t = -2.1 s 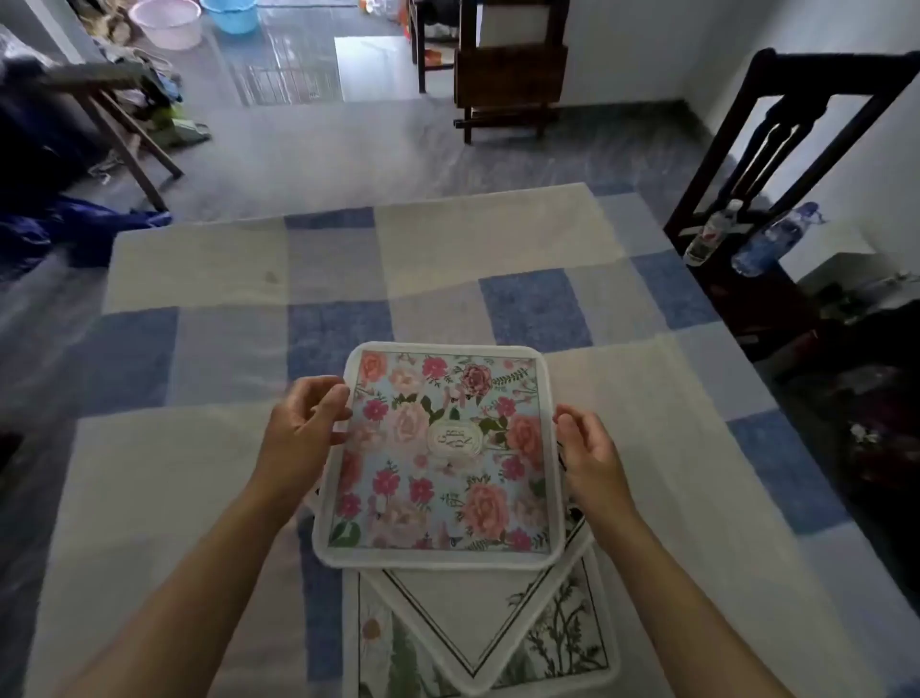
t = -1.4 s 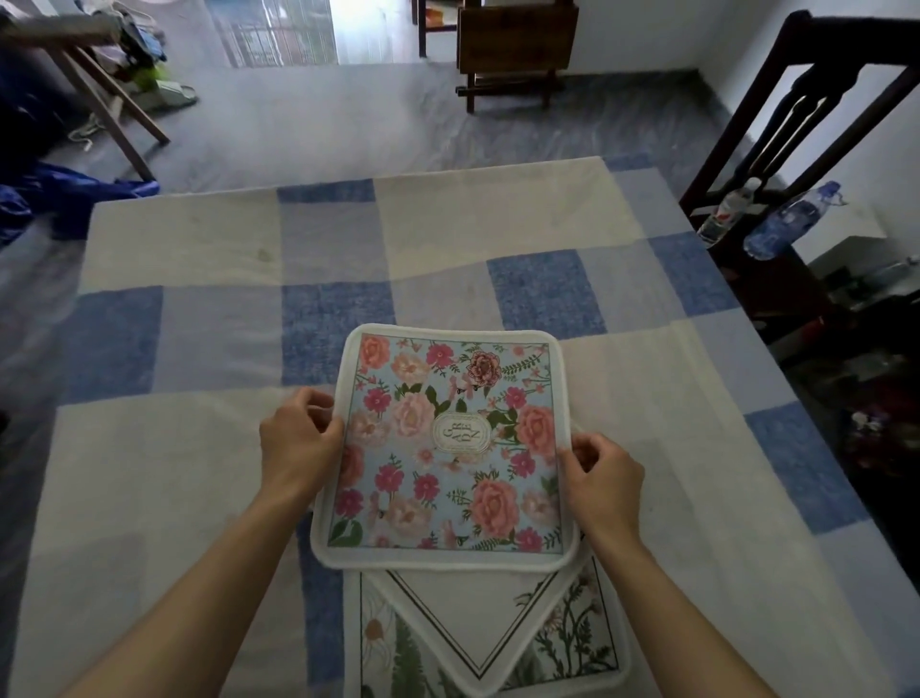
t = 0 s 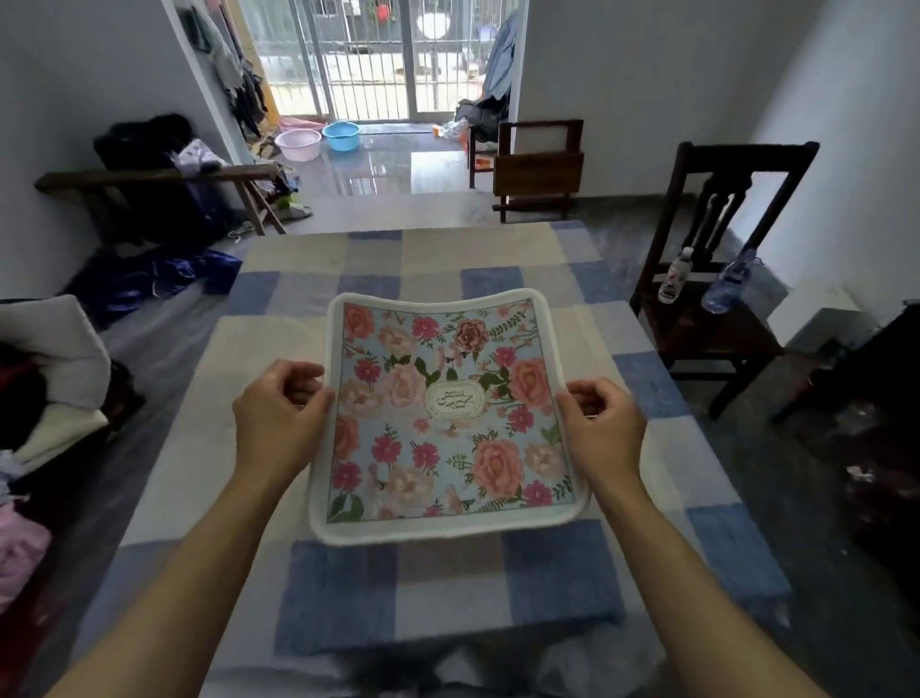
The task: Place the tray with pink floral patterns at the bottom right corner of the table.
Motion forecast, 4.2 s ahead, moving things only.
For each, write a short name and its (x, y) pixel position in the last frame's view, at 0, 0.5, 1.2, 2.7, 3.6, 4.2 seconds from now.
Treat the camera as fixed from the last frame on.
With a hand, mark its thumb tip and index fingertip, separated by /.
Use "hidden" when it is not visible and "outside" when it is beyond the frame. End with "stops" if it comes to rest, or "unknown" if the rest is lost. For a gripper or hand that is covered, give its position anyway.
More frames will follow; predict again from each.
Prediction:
blue tray with pink floral pattern: (446, 407) (468, 424) (660, 393) (679, 281) (619, 291) (600, 326)
left hand: (327, 387)/(320, 372) (346, 394)/(336, 381) (542, 399)/(535, 388) (656, 334)/(656, 327) (636, 340)/(639, 334) (613, 378)/(611, 376)
right hand: (561, 389)/(564, 393) (597, 401)/(600, 403) (752, 345)/(749, 343) (674, 223)/(674, 222) (584, 253)/(589, 252) (574, 284)/(579, 283)

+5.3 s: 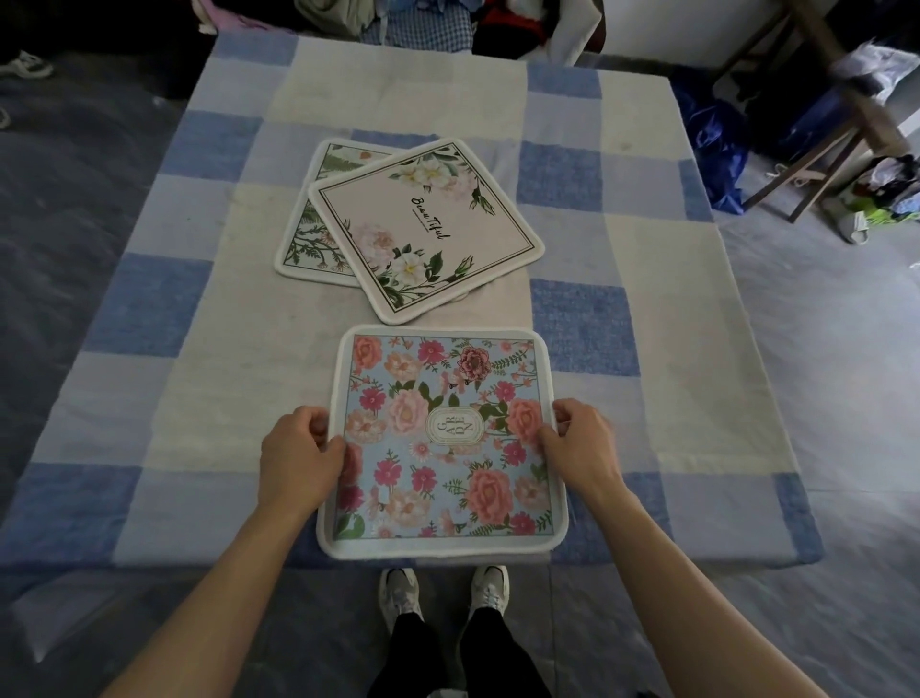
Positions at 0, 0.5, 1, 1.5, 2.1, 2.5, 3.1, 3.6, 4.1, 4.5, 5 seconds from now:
blue tray with pink floral pattern: (444, 433) (445, 434) (451, 424) (445, 422) (446, 426) (447, 429) (439, 423) (445, 417) (445, 418) (444, 420) (430, 449)
left hand: (340, 436)/(330, 422) (336, 435)/(334, 424) (362, 360)/(366, 350) (342, 386)/(328, 363) (340, 464)/(324, 472) (338, 479)/(339, 479) (313, 398)/(316, 396) (335, 354)/(335, 347) (342, 393)/(331, 379) (330, 407)/(334, 389) (313, 431)/(315, 415)
right hand: (538, 421)/(544, 420) (558, 417)/(552, 418) (551, 463)/(569, 458) (539, 404)/(554, 389) (491, 376)/(502, 346) (533, 346)/(526, 343) (558, 396)/(551, 397) (559, 415)/(556, 413) (545, 417)/(561, 421) (555, 426)/(548, 423) (539, 460)/(535, 458)

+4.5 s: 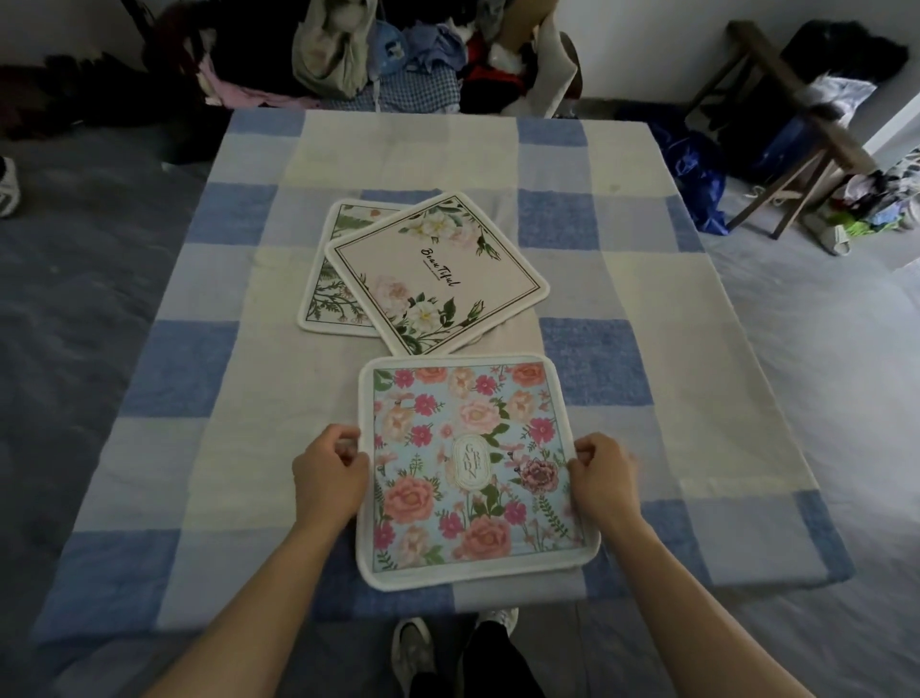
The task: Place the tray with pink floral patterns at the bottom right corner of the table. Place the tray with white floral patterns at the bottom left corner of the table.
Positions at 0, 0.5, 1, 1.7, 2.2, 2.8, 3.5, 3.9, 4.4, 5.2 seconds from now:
blue tray with pink floral pattern: (470, 461) (459, 491) (458, 478) (446, 471) (459, 473) stops
left hand: (361, 456)/(365, 438) (346, 481)/(347, 465) (345, 467)/(347, 450) (333, 462)/(335, 446) (347, 465)/(348, 449) (369, 469)/(360, 460) (341, 428)/(326, 403) (307, 378)/(304, 351) (232, 396)/(241, 375) outside
right hand: (578, 460)/(571, 457) (566, 495)/(562, 493) (565, 482)/(564, 475) (555, 473)/(550, 469) (565, 471)/(561, 469) (535, 479)/(551, 458) (531, 437)/(545, 403) (470, 431)/(505, 401) (396, 490)/(445, 460) (32, 377)/(89, 358)

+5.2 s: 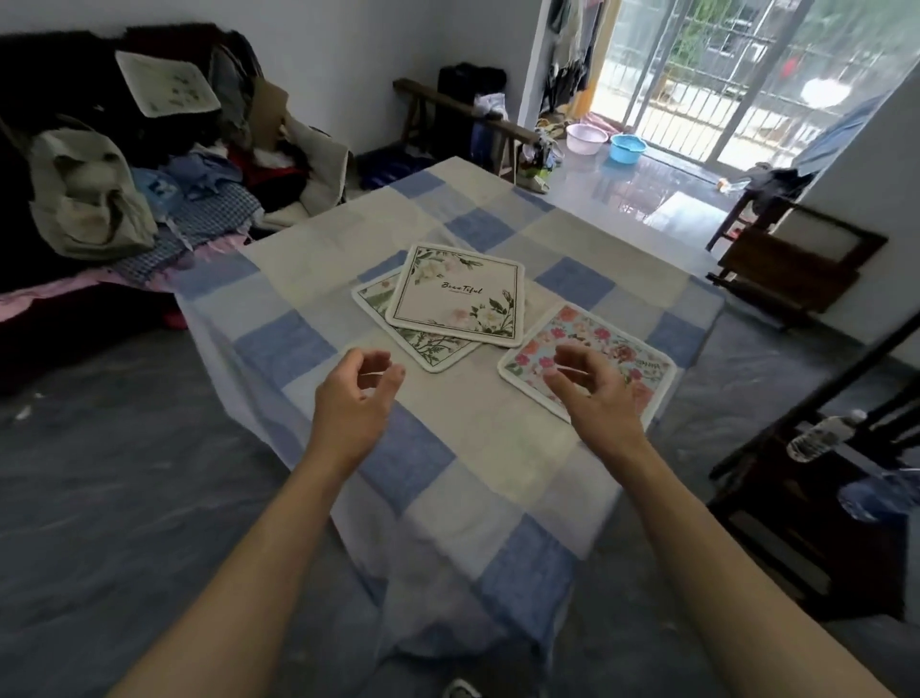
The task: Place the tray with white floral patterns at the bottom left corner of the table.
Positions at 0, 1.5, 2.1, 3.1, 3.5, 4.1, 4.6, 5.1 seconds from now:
cream tray with white flowers and 'BeauTiful' script: (459, 291) (459, 291) (459, 291) (459, 293) (456, 290) (429, 259) (375, 255) (308, 228)
left hand: (397, 362)/(392, 356) (345, 218)/(345, 214) (409, 210)/(413, 211) (463, 245)/(465, 248) (456, 238)/(455, 240) (427, 206)/(425, 205) (365, 190)/(370, 189) (298, 160)/(306, 159)
right hand: (546, 368)/(552, 345) (429, 266)/(444, 267) (448, 274)/(461, 279) (461, 313)/(466, 327) (460, 324)/(453, 324) (449, 288)/(443, 289) (397, 297)/(389, 294) (316, 273)/(306, 269)

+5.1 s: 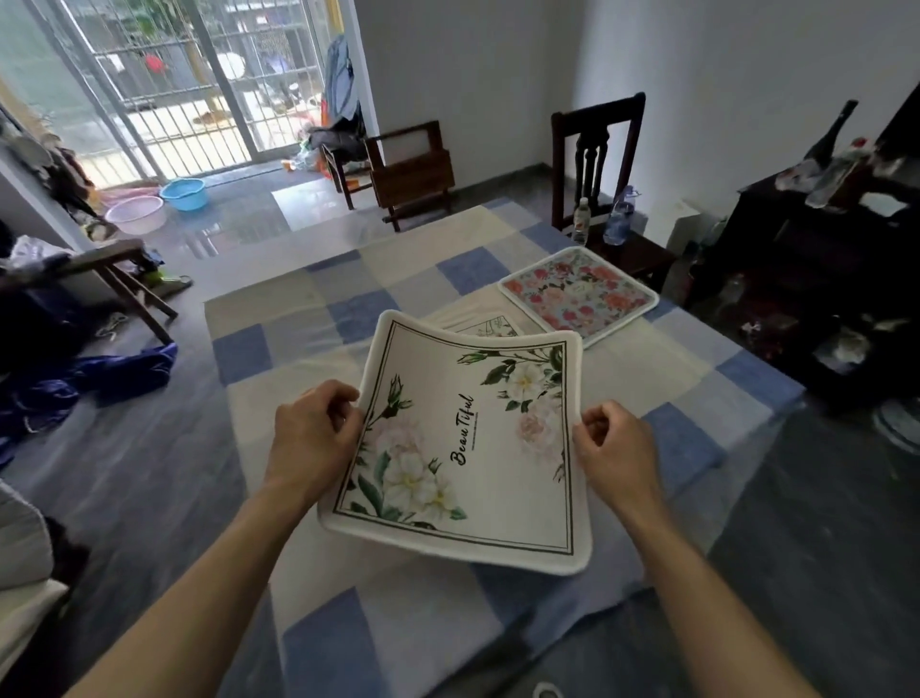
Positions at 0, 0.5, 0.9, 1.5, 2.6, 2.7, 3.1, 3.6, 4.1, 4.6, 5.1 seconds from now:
cream tray with white flowers and 'BeauTiful' script: (464, 433) (347, 501) (286, 483) (198, 409) (303, 363) (307, 369) (312, 387) (325, 398) stops
left hand: (360, 405)/(357, 396) (220, 458)/(224, 445) (166, 433)/(175, 422) (118, 357)/(125, 348) (285, 309)/(285, 307) (295, 313)/(297, 311) (300, 335)/(300, 332) (303, 347)/(305, 344) (301, 354)/(302, 350) (297, 353)/(301, 347) (268, 361)/(272, 356)
right hand: (575, 424)/(580, 428) (482, 501)/(481, 511) (415, 490)/(411, 496) (293, 432)/(286, 435) (332, 410)/(324, 405) (327, 417)/(321, 414) (335, 436)/(327, 430) (349, 450)/(345, 447) (353, 456)/(350, 452) (356, 444)/(369, 438) (385, 412)/(397, 407)

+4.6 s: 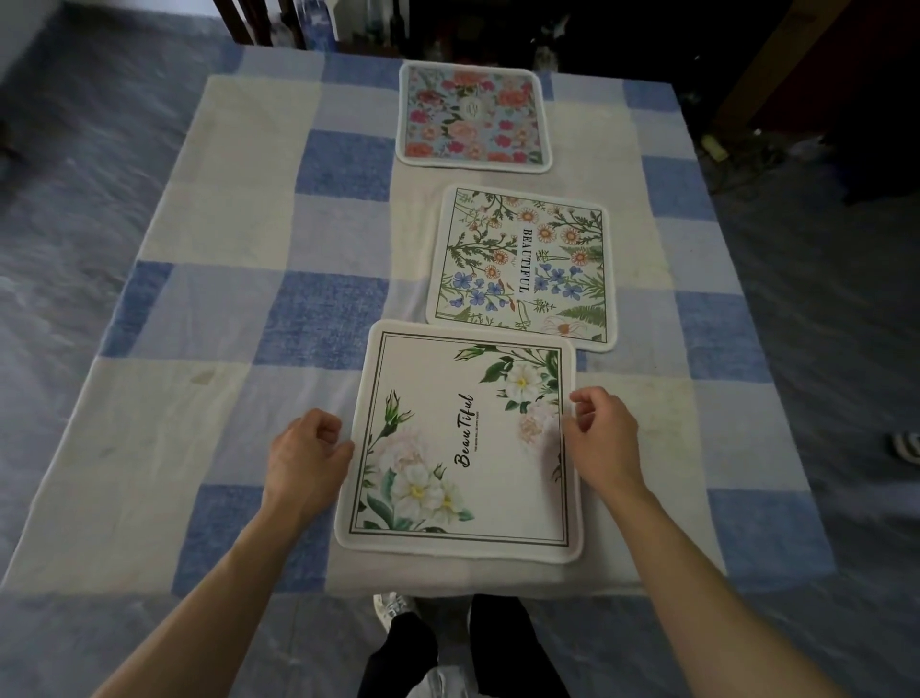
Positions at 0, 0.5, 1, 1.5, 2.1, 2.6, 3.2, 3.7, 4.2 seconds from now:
cream tray with white flowers and 'BeauTiful' script: (464, 433) (466, 433) (467, 433) (467, 431) (473, 438) (484, 446) (486, 445) (485, 446) (469, 450)
left hand: (348, 440)/(339, 429) (338, 490)/(326, 481) (332, 526)/(338, 515) (312, 485)/(322, 475) (333, 375)/(341, 376) (367, 393)/(366, 376) (374, 459)/(373, 469) (369, 454)/(370, 451) (358, 410)/(366, 409)
right hand: (569, 419)/(571, 400) (543, 367)/(543, 351) (540, 338)/(539, 331) (569, 357)/(560, 348) (620, 457)/(612, 446) (612, 460)/(611, 449) (580, 415)/(575, 409) (589, 418)/(588, 435) (589, 458)/(583, 477)

